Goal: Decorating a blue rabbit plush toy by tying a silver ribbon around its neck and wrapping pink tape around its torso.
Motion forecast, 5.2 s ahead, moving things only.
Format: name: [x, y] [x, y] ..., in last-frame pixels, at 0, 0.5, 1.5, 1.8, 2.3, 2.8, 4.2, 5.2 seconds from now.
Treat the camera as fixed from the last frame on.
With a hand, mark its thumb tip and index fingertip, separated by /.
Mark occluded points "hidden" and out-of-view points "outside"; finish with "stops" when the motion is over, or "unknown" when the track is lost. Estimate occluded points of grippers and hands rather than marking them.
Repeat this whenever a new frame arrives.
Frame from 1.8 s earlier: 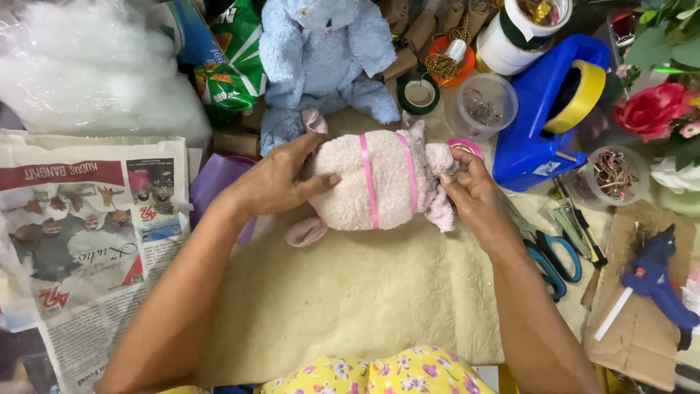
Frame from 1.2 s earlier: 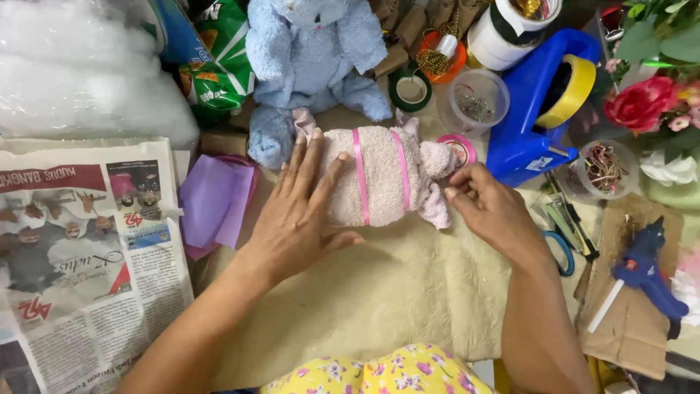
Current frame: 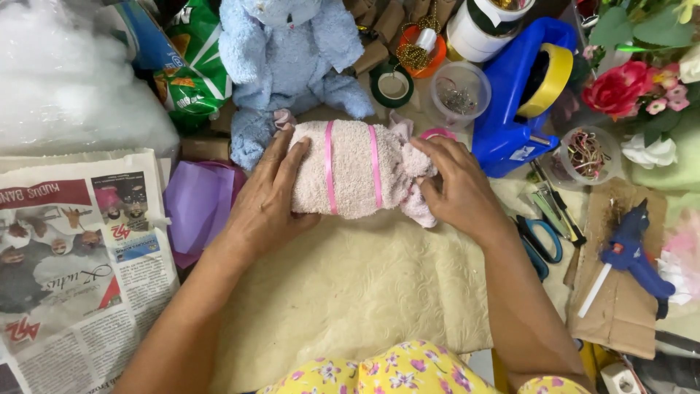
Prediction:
blue rabbit plush toy: [289, 55] [289, 55] [289, 55] [289, 55] [289, 55] [289, 55] [315, 38] [295, 32]
left hand: [316, 216]/[305, 135] [346, 219]/[319, 134] [426, 179]/[427, 151] [428, 179]/[432, 147] [435, 187]/[432, 146] [433, 189]/[432, 142] [320, 82]/outside [230, 23]/outside
right hand: [425, 181]/[412, 142] [456, 170]/[444, 156] [470, 165]/[458, 166] [459, 165]/[449, 167] [459, 161]/[451, 160] [452, 165]/[446, 162] [346, 59]/[347, 21] [378, 216]/[351, 148]

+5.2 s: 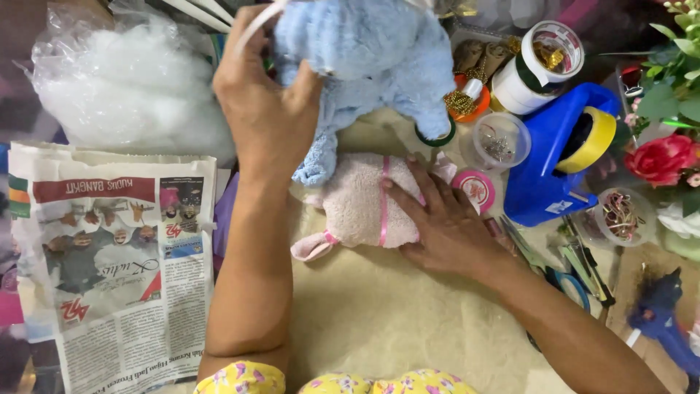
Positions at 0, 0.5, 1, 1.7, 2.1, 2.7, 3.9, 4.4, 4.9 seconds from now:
pink towel plush toy: [377, 200] [374, 160] [445, 111] [409, 114] [430, 135] stops
blue rabbit plush toy: [355, 71] [263, 86] [351, 149] [360, 157] [368, 165] [363, 169] stops
pink ribbon roll: [472, 190] [472, 190] [472, 190] [472, 190] [472, 190] [473, 194] [413, 275] [398, 267] [400, 269]
left hand: [303, 61]/[284, 15] [166, 110]/[118, 52] [314, 116]/[307, 86] [333, 162]/[316, 133] [349, 202]/[327, 127] [340, 207]/[307, 128] [389, 276]/[390, 261] [383, 272]/[383, 247] [380, 268]/[385, 258]
right hand: [407, 247]/[388, 179] [398, 172]/[405, 124] [402, 139]/[399, 92] [416, 150]/[414, 96] [510, 209]/[509, 163] [467, 216]/[488, 184] [447, 257]/[403, 264] [423, 276]/[410, 266] [423, 270]/[409, 266]

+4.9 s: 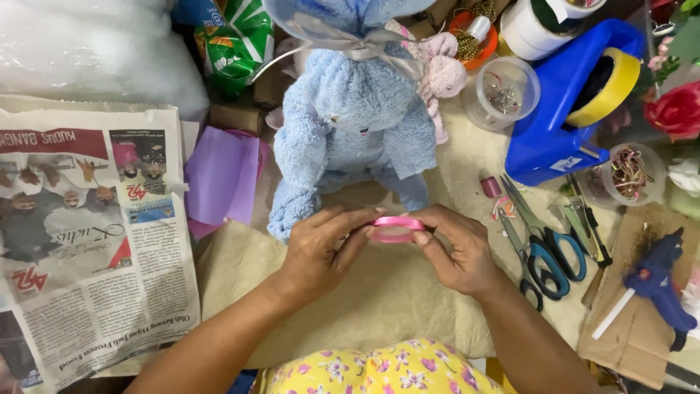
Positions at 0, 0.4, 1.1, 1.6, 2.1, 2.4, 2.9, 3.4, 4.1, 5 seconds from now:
blue rabbit plush toy: [354, 112] [354, 112] [354, 112] [354, 112] [354, 112] [354, 112] [354, 112] [354, 112] [357, 104] [356, 85]
pink ribbon roll: [396, 229] [396, 228] [381, 235] [378, 230] [387, 241] [389, 241] [368, 253] [364, 256] [372, 267] hidden
left hand: [372, 226]/[378, 215] [371, 223]/[376, 214] [362, 216]/[366, 213] [363, 222]/[367, 217] [359, 219]/[361, 219] [352, 217]/[354, 218] [345, 228]/[343, 229] [341, 221]/[332, 227] [312, 219]/[288, 178] [297, 210]/[299, 192]
right hand: [419, 228]/[403, 223] [413, 231]/[398, 220] [385, 247]/[377, 224] [374, 247]/[379, 208] [370, 249]/[378, 221] [369, 250]/[378, 218] [370, 243]/[367, 220] [358, 230]/[353, 230] [351, 220]/[352, 226] [330, 213]/[334, 215]

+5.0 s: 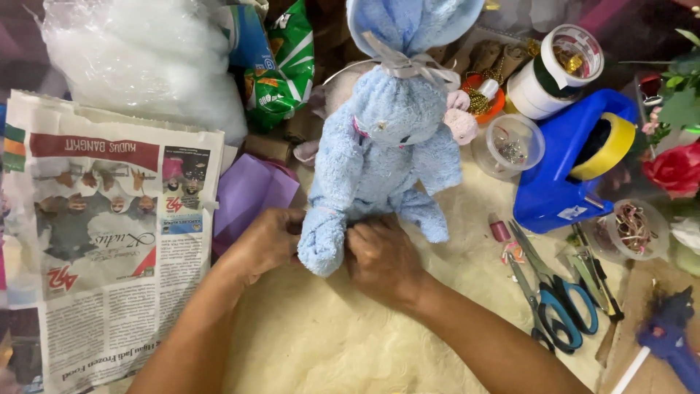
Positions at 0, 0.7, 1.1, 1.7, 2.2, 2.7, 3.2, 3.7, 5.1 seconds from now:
blue rabbit plush toy: [385, 134] [389, 126] [383, 134] [383, 134] [383, 134] [383, 134] [383, 134] [383, 134] [374, 155]
left hand: [319, 241]/[321, 225] [320, 241]/[322, 220] [304, 224]/[299, 210] [293, 221]/[302, 214] [286, 208]/[293, 204] [278, 194]/[287, 187] [275, 194]/[284, 187] [324, 211]/[331, 216] [344, 229]/[337, 239]
right hand: [350, 245]/[353, 247] [356, 248]/[352, 249] [366, 236]/[358, 227] [360, 235]/[347, 231] [364, 238]/[346, 230] [373, 232]/[365, 230] [373, 234]/[368, 237] [366, 232]/[362, 232] [365, 233]/[364, 240]

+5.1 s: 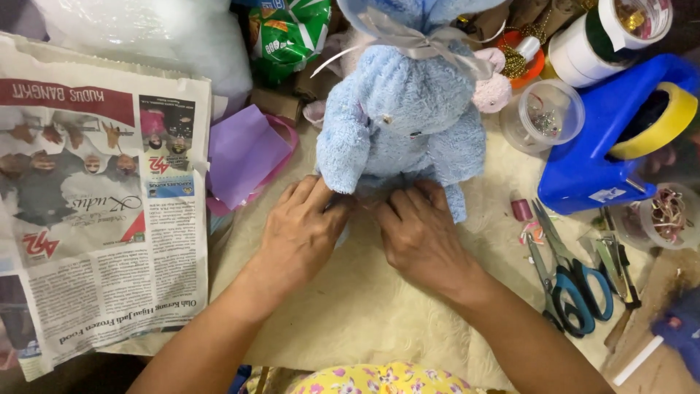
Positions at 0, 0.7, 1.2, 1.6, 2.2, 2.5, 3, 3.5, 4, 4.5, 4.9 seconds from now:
blue rabbit plush toy: [402, 118] [403, 130] [395, 118] [393, 119] [392, 121] [386, 116] [389, 118] [388, 107] [391, 105] [388, 107] [387, 113]
left hand: [354, 201]/[345, 212] [345, 209]/[340, 215] [342, 217]/[338, 208] [341, 223]/[336, 211] [354, 205]/[338, 203] [347, 206]/[337, 202] [346, 202]/[334, 198] [337, 215]/[314, 178] [337, 210]/[333, 190] [344, 201]/[347, 193] [347, 198]/[351, 195]
right hand: [378, 207]/[375, 214] [389, 215]/[380, 213] [379, 230]/[376, 232] [383, 210]/[370, 208] [363, 206]/[357, 212] [362, 226]/[367, 198] [366, 222]/[353, 203] [363, 222]/[352, 205] [363, 223]/[351, 203] [366, 222]/[353, 201] [460, 244]/[457, 221]

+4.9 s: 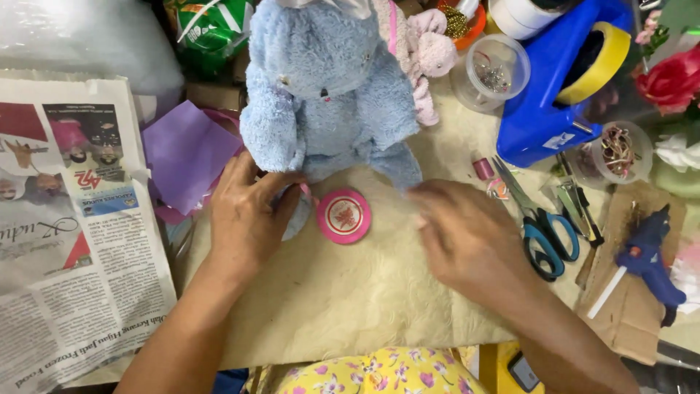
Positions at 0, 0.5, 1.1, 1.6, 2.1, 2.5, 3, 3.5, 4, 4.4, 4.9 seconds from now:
blue rabbit plush toy: [326, 90] [325, 91] [330, 94] [329, 89] [333, 87] [334, 87] [339, 92] [338, 81] [335, 75] stops
black-handled scissors: [512, 243] [518, 244] [521, 251] [522, 244] [499, 229] [444, 236] [450, 244] [435, 227] [374, 193] [376, 188] [370, 189]
right hand: [420, 213]/[415, 190] [531, 283]/[537, 253] [558, 282]/[556, 275] [529, 290]/[535, 288] [564, 278]/[552, 270] [476, 277]/[478, 261] [477, 271]/[466, 237] [460, 257]/[458, 218] [408, 217]/[401, 184] [407, 211]/[403, 178] [396, 213]/[390, 182]

